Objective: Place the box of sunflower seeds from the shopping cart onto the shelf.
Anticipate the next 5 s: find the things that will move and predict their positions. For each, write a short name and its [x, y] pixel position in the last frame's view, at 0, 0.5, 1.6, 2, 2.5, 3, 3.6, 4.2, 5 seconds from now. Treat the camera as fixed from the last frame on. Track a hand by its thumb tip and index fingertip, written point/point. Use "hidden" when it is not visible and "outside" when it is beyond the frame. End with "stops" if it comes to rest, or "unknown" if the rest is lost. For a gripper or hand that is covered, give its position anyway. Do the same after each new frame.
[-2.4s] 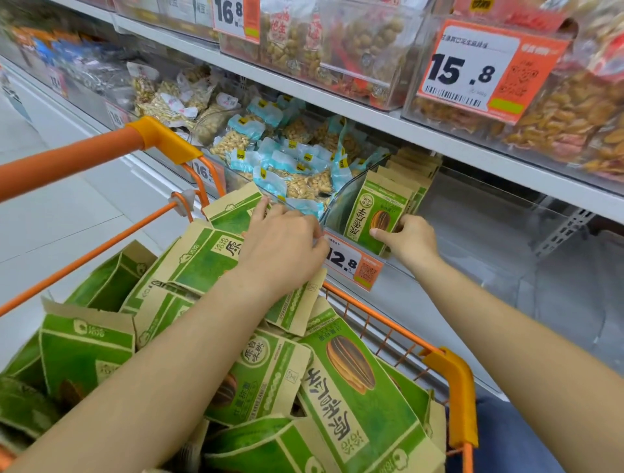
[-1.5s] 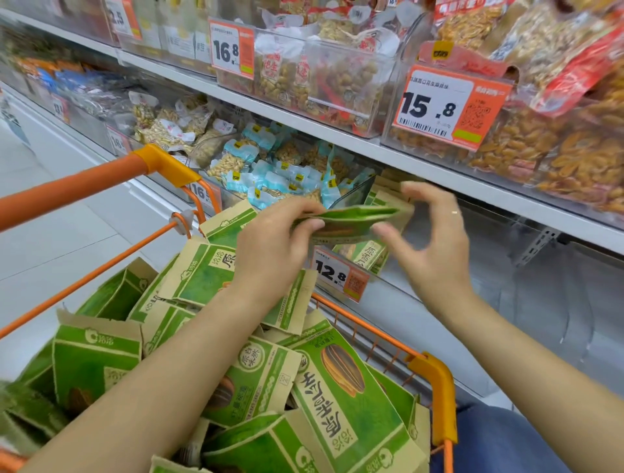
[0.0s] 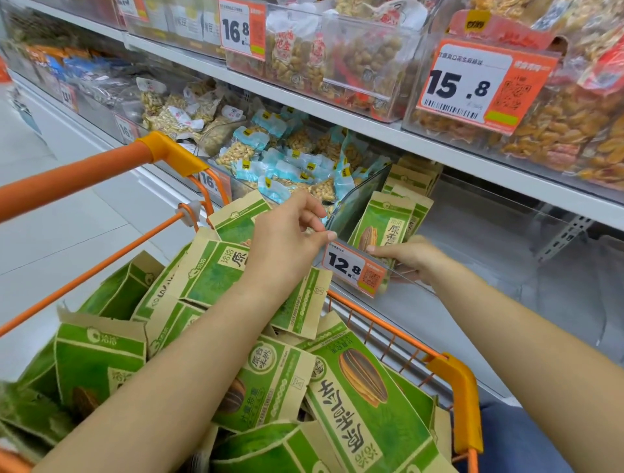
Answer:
green sunflower seed packet: [382, 231] [392, 227] [373, 225] [381, 215] [378, 229] [378, 230] [378, 230] hidden hidden
green sunflower seed packet: [246, 281] [246, 281] [246, 281] [246, 281] [246, 281] [257, 284] [353, 267] [413, 226] [377, 232]
left hand: [334, 231]/[325, 217] [332, 226]/[330, 219] [330, 228]/[332, 222] [331, 227]/[334, 222] [330, 228]/[334, 223] [302, 239]/[300, 236] [364, 243]/[359, 214] [356, 191]/[350, 185] [270, 187]/[277, 187]
right hand: [365, 254]/[378, 251] [373, 241]/[394, 237] [344, 247]/[394, 229] [358, 229]/[389, 225] [362, 226]/[377, 233] [391, 228]/[418, 219] [366, 246]/[361, 221] [405, 237]/[403, 220] [372, 238]/[406, 261]

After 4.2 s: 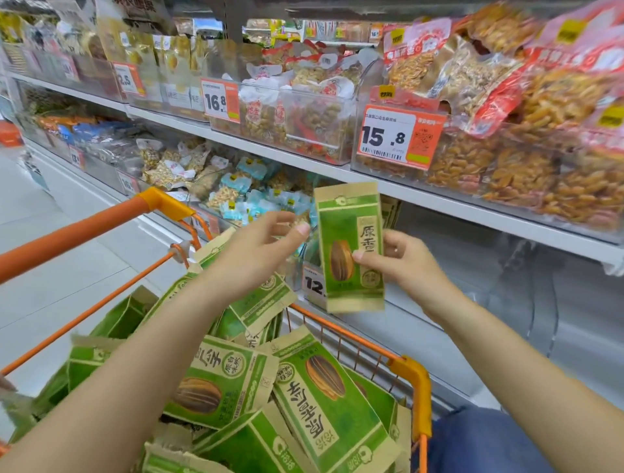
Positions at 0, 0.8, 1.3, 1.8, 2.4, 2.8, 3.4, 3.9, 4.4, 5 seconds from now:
green sunflower seed packet: [350, 248] [338, 255] [338, 254] [336, 262] [336, 262] hidden hidden hidden hidden hidden
green sunflower seed packet: [252, 285] [252, 285] [249, 280] [248, 279] [353, 219] [335, 256] [333, 253] [323, 257] [323, 257] hidden
green sunflower seed packet: hidden hidden hidden hidden [264, 291] [264, 291] [264, 291] [256, 281] [286, 248] [335, 245]
left hand: [306, 224]/[305, 219] [238, 226]/[245, 226] [231, 248]/[221, 238] [260, 269]/[202, 221] [285, 236]/[251, 208] [277, 245]/[253, 220] [264, 245]/[254, 221] [251, 284]/[250, 286] [266, 243]/[255, 226] [328, 240]/[325, 220]
right hand: [354, 257]/[352, 244] [340, 261]/[371, 279] [330, 272]/[351, 277] [347, 248]/[355, 261] [358, 223]/[358, 211] [348, 248]/[361, 268] [335, 260]/[346, 263] [316, 264]/[314, 272] [318, 210]/[308, 228] [345, 236]/[345, 225]

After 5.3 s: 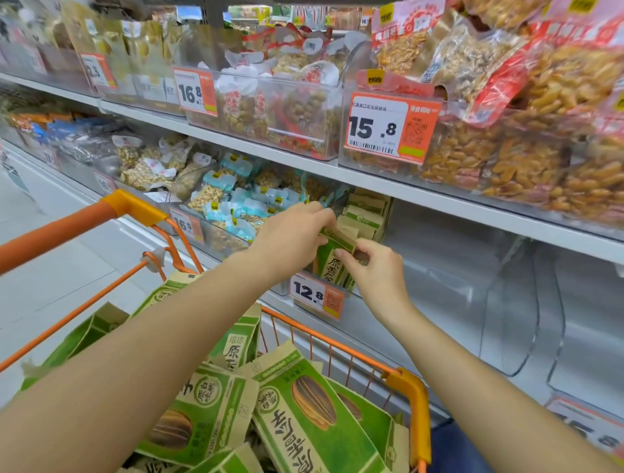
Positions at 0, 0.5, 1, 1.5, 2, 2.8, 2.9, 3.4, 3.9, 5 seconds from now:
green sunflower seed packet: [333, 255] [320, 256] [334, 262] [327, 258] [336, 261] [326, 261] stops
green sunflower seed packet: [312, 419] [312, 419] [312, 419] [312, 419] [312, 419] [312, 419] [312, 419] [321, 437] [371, 287] [408, 234]
left hand: [326, 233]/[332, 220] [312, 236]/[313, 230] [320, 254]/[350, 223] [312, 248]/[332, 223] [330, 272]/[350, 208] [314, 252]/[342, 195] [305, 248]/[329, 194] [294, 419]/[327, 356] [341, 283]/[327, 285] [322, 254]/[320, 233]
right hand: [338, 248]/[342, 256] [378, 240]/[379, 233] [373, 209]/[362, 222] [386, 223]/[376, 229] [385, 219]/[366, 230] [375, 231]/[366, 233] [375, 235]/[369, 235] [335, 314]/[334, 312] [378, 343]/[369, 297] [409, 239]/[413, 236]

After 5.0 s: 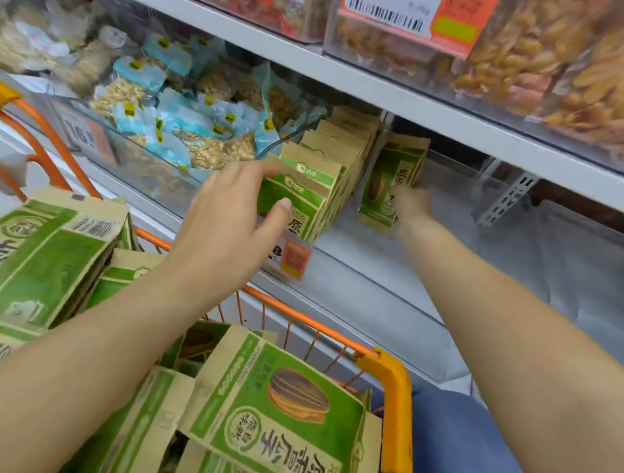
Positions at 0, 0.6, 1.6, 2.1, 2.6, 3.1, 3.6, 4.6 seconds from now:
green sunflower seed packet: [392, 181] [388, 173] [429, 164] [429, 164] [429, 164] [429, 164] [429, 164] hidden
green sunflower seed packet: [283, 414] [283, 414] [296, 302] [392, 229] [385, 189] [385, 176] [360, 255] hidden
green sunflower seed packet: hidden hidden [285, 431] [285, 431] [285, 431] [285, 431] [285, 431] [308, 220]
left hand: [287, 194]/[285, 162] [283, 199]/[278, 164] [255, 233]/[244, 245] [305, 221]/[296, 163] [297, 242]/[278, 179] [297, 243]/[284, 184] [311, 323]/[305, 325] [252, 237]/[249, 240]
right hand: [392, 187]/[396, 185] [390, 186]/[400, 196] [453, 211]/[419, 209] [401, 230]/[392, 234] [382, 198]/[388, 193] [384, 189]/[393, 200] [381, 184]/[384, 168] [407, 241]/[344, 247]

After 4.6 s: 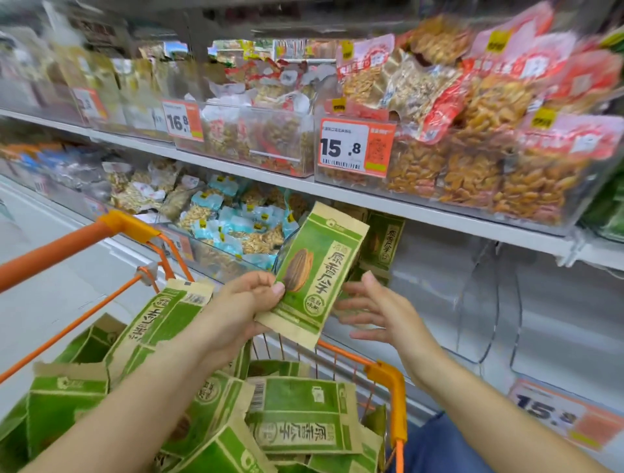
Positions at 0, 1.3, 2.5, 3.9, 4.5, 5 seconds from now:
green sunflower seed packet: [314, 274] [361, 286] [387, 245] [361, 254] stops
green sunflower seed packet: [297, 415] [297, 415] [297, 415] [306, 420] [317, 440] [325, 307]
left hand: [284, 288]/[283, 290] [293, 279]/[285, 267] [300, 284]/[296, 271] [319, 403]/[296, 379] [313, 413]/[302, 398] [301, 298]/[314, 300]
right hand: [364, 276]/[339, 288] [366, 286]/[367, 282] [394, 246]/[407, 243] [343, 323]/[333, 301] [349, 327]/[338, 324] [335, 324]/[331, 287]

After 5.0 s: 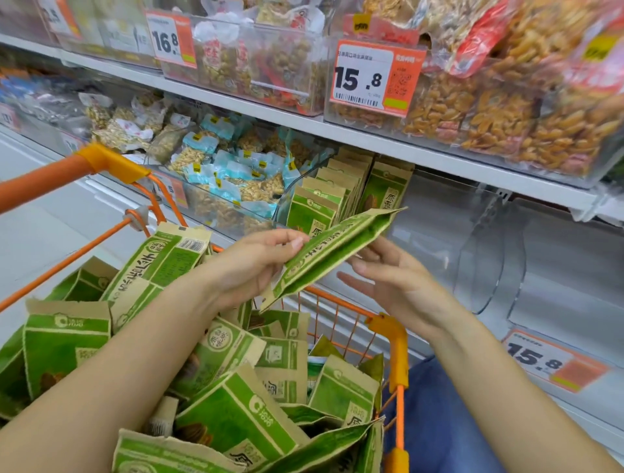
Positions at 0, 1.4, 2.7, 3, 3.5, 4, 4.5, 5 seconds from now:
green sunflower seed packet: [331, 255] [379, 203] [354, 272] [354, 272] [354, 272] hidden hidden hidden
green sunflower seed packet: [158, 265] [158, 265] [222, 198] [316, 253] [397, 236] [371, 256] [373, 227] [369, 225]
left hand: [308, 243]/[321, 247] [284, 224]/[300, 232] [218, 207]/[207, 192] [285, 246]/[314, 238] [287, 241]/[285, 203] [276, 240]/[276, 213] [283, 239]/[284, 211] [281, 242]/[284, 217]
right hand: [345, 269]/[339, 234] [379, 209]/[392, 203] [325, 198]/[316, 222] [323, 215]/[292, 214] [405, 229]/[406, 229] [371, 258]/[376, 251] [362, 221]/[396, 220] [352, 245]/[403, 218]

